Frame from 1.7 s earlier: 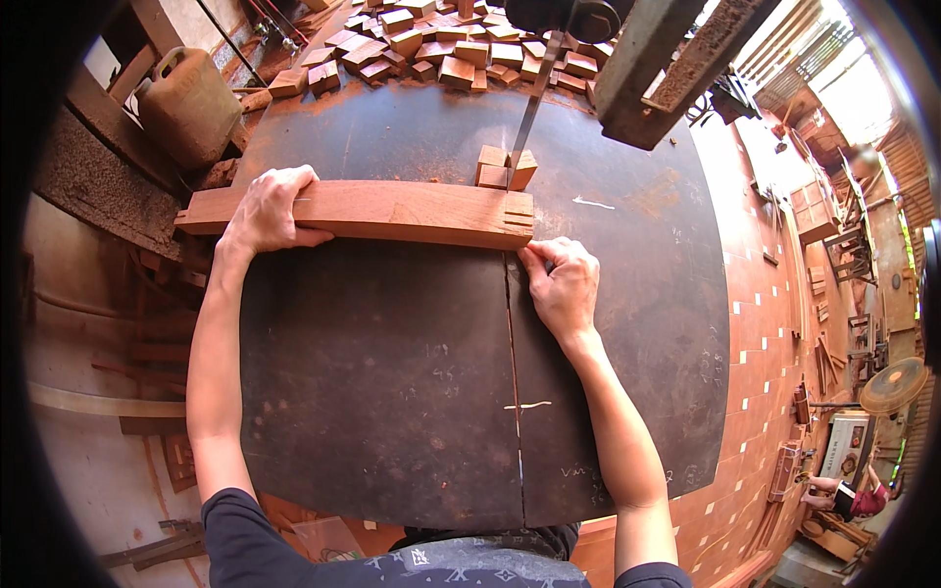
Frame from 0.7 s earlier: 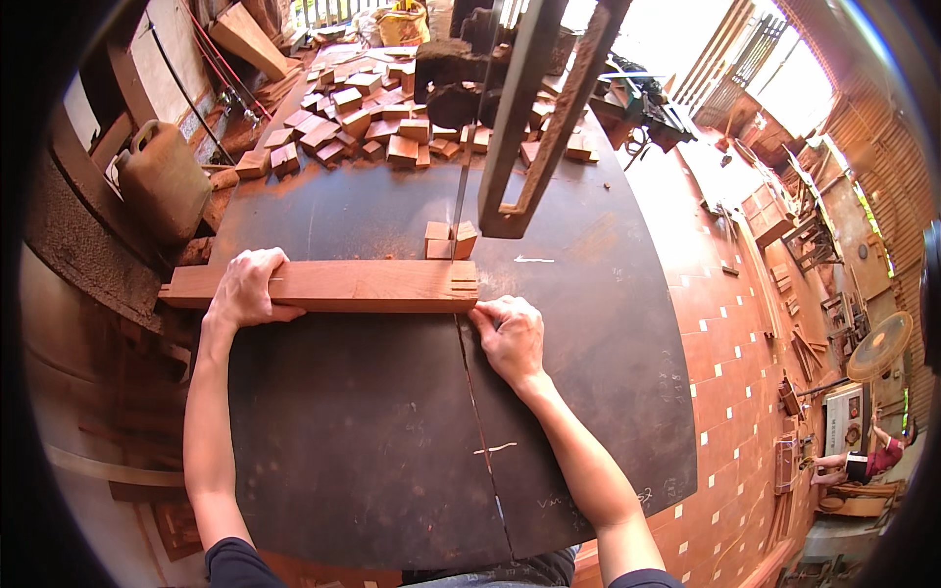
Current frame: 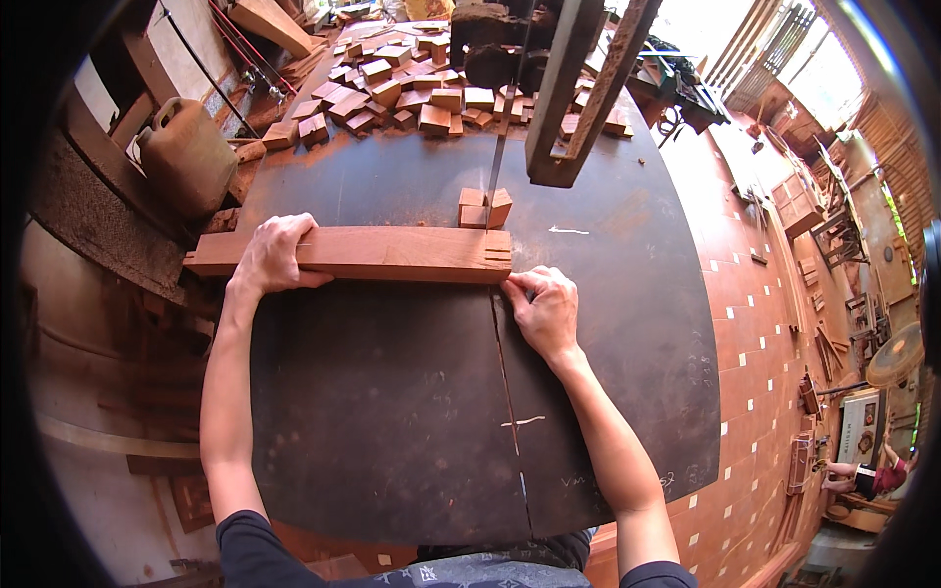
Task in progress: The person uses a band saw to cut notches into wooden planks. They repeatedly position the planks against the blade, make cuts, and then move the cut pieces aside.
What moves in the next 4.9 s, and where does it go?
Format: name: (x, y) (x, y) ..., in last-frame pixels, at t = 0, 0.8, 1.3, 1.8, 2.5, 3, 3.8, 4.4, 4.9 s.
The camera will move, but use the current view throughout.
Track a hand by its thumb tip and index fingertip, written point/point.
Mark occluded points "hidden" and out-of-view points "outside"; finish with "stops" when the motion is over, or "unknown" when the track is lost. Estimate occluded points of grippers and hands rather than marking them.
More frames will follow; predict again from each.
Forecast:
right hand: (505, 284)/(508, 277) (508, 281)/(512, 276) (508, 281)/(511, 274) (510, 277)/(513, 270) (509, 279)/(512, 272) (510, 275)/(513, 268) (511, 272)/(512, 266) (510, 270)/(512, 262) (510, 266)/(512, 259)

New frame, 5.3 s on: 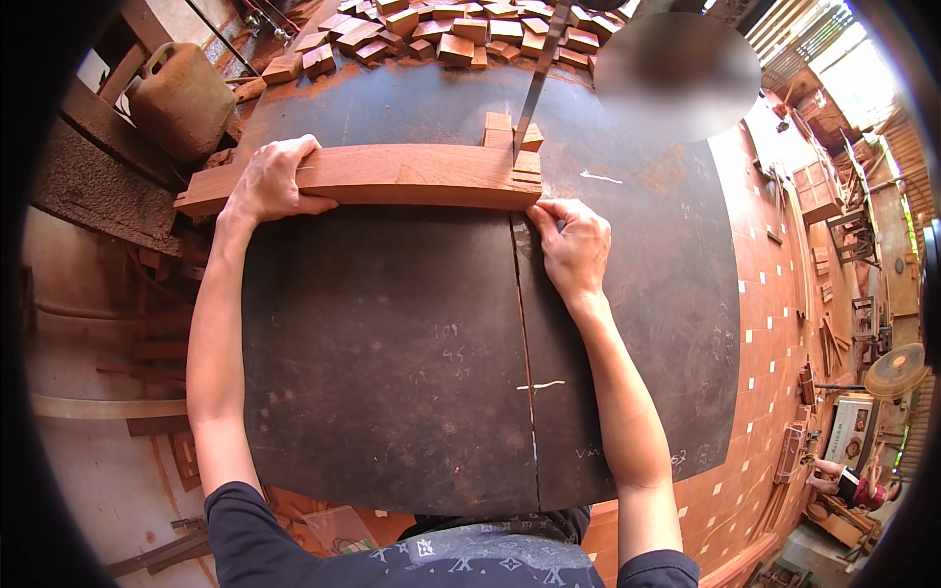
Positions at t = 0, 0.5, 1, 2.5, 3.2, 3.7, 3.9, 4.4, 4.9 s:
left hand: (329, 200)/(311, 159) (328, 199)/(311, 158) (327, 203)/(311, 161) (310, 202)/(295, 159) stops
right hand: (533, 208)/(538, 203) (533, 206)/(538, 202) (533, 210)/(537, 206) (508, 206)/(530, 210) (509, 204)/(531, 210) stops

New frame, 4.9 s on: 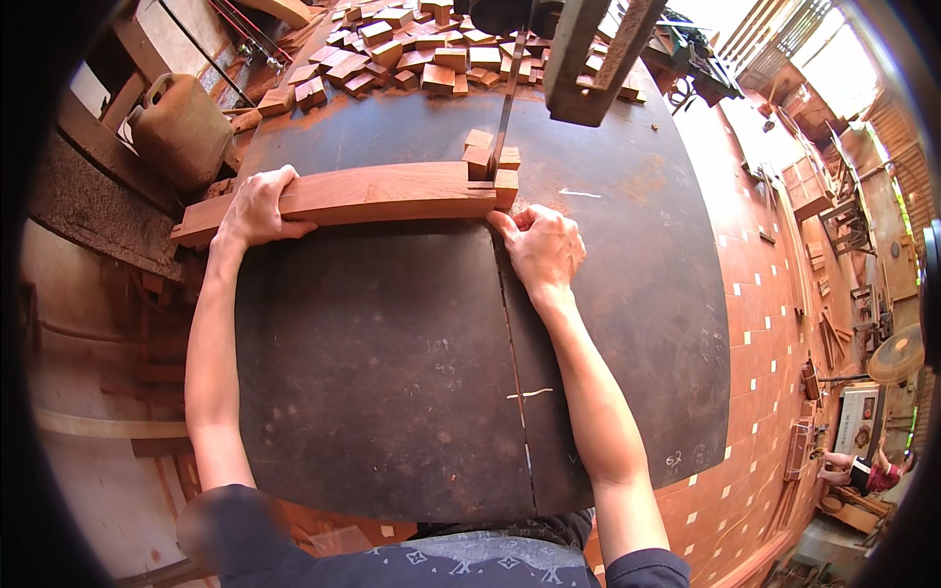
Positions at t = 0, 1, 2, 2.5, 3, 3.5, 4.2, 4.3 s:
notched wooden plank: (338, 196) (415, 377) (615, 544) (590, 532) (602, 524) stops
left hand: (308, 225)/(290, 187) (360, 392)/(341, 343) (711, 426)/(708, 401) (706, 412)/(693, 392) (680, 421)/(667, 415) (618, 427)/(601, 401) (816, 490)/(812, 488) (811, 495)/(808, 494)
right hand: (491, 219)/(518, 228) (561, 421)/(570, 377) (563, 559)/(558, 571) (542, 542)/(541, 555) (554, 529)/(551, 530) (660, 530)/(657, 531) (688, 559)/(688, 559) (691, 560)/(691, 560)

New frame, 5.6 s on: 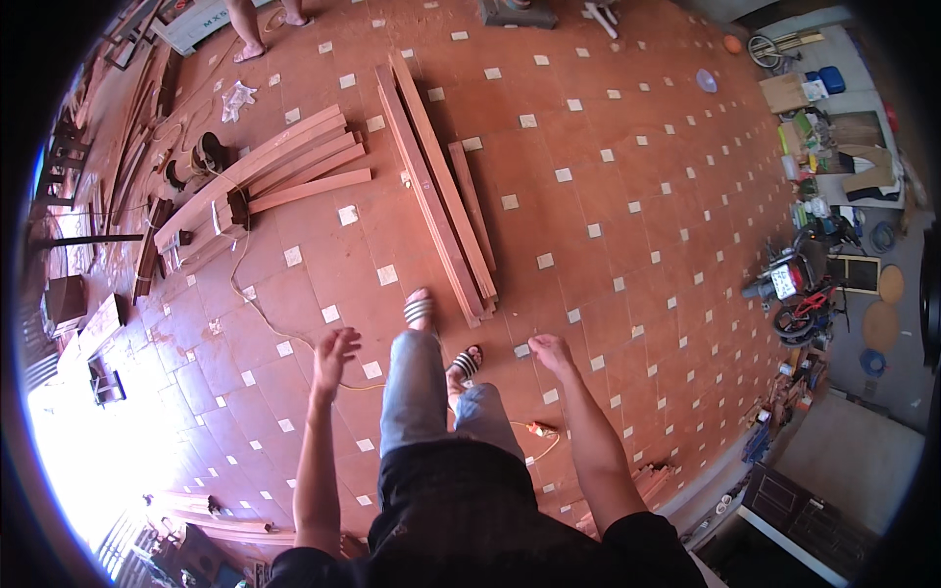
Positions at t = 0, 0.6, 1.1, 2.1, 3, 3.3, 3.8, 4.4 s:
notched wooden plank: hidden hidden hidden (466, 236) (473, 449) (460, 458) (405, 487) (331, 577)
long reddish wooden plank: (472, 206) (472, 206) (477, 197) (559, 234) (391, 300) (334, 324) (233, 475) outside
left hand: (344, 329)/(353, 329) (469, 251)/(434, 235) (484, 247)/(467, 223) (505, 269)/(487, 276) (486, 464)/(489, 459) (461, 480)/(459, 472) (386, 526)/(389, 516) outside
right hand: (528, 339)/(530, 341) (494, 277)/(495, 292) (514, 253)/(516, 260) (526, 250)/(523, 230) (362, 333)/(364, 318) (341, 319)/(351, 309) (236, 462)/(240, 454) (226, 585)/(225, 577)

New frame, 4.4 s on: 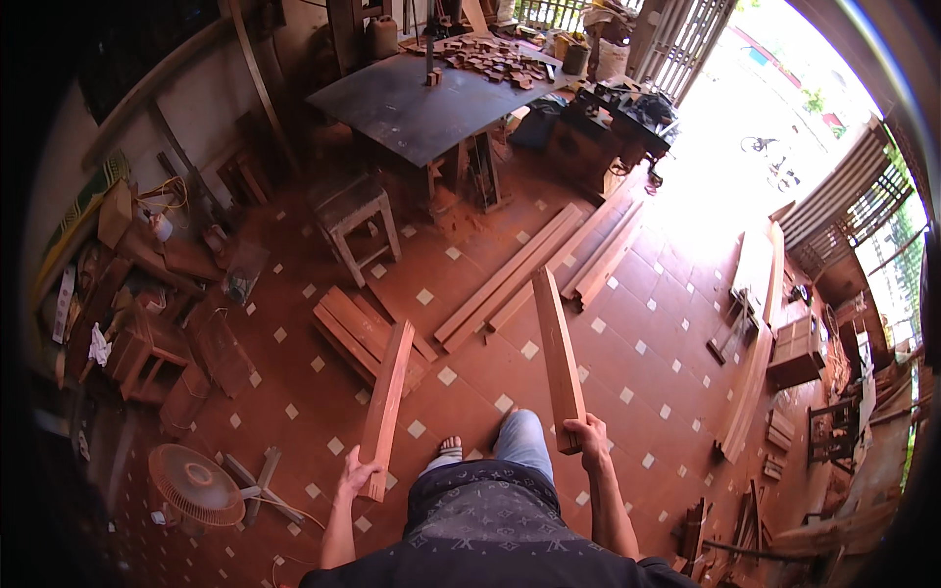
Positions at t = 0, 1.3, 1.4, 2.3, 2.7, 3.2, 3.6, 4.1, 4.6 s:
notched wooden plank: (387, 407) (484, 154) (485, 151) (431, 166) (433, 159) (444, 165) (435, 163) (437, 164) (457, 188)
long reddish wooden plank: (559, 357) (510, 104) (506, 97) (494, 83) stops
left hand: (381, 465)/(372, 450) (523, 151)/(505, 154) (527, 146)/(507, 149) (414, 177)/(395, 158) (383, 150)/(379, 129) (383, 133)/(391, 114) (349, 125)/(355, 106) (362, 127)/(372, 106) (368, 122)/(376, 108)
right hand: (567, 421)/(566, 420) (540, 143)/(546, 142) (535, 130)/(539, 126) (486, 133)/(504, 132) (491, 141)/(486, 162) (503, 164)/(499, 164) (484, 184)/(479, 184) (485, 161)/(485, 178) (482, 151)/(495, 158)

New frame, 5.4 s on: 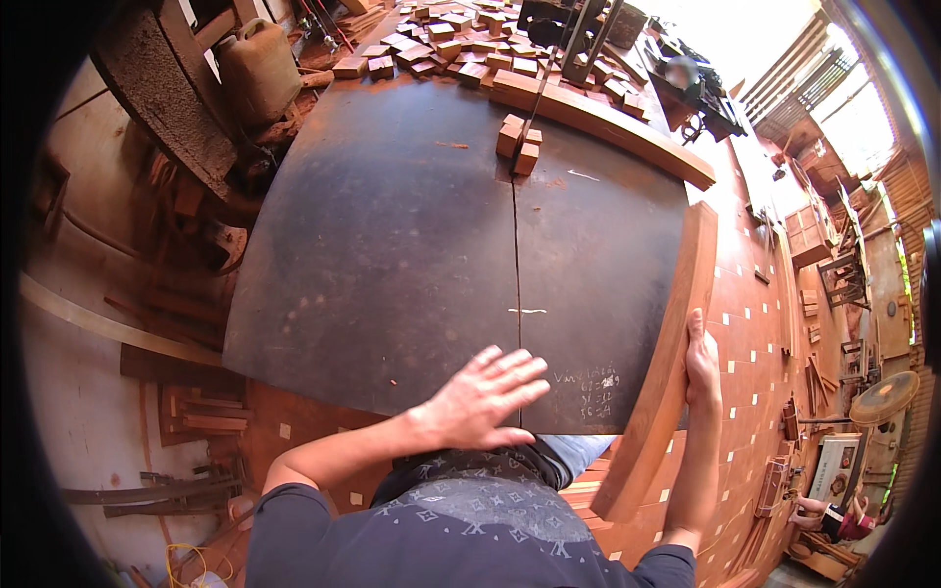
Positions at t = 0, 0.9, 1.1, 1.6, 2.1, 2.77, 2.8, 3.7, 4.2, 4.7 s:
notched wooden plank: (670, 360) (599, 295) (604, 292) (610, 256) (617, 228) stops
left hand: (528, 439)/(542, 383) (447, 278)/(448, 247) (464, 272)/(466, 256) (483, 223)/(479, 222) (494, 196)/(491, 194) (496, 191)/(490, 191) stops
right hand: (695, 310)/(674, 319) (606, 317)/(624, 267) (595, 312)/(636, 263) (584, 262)/(624, 233) (590, 228)/(624, 198) stops

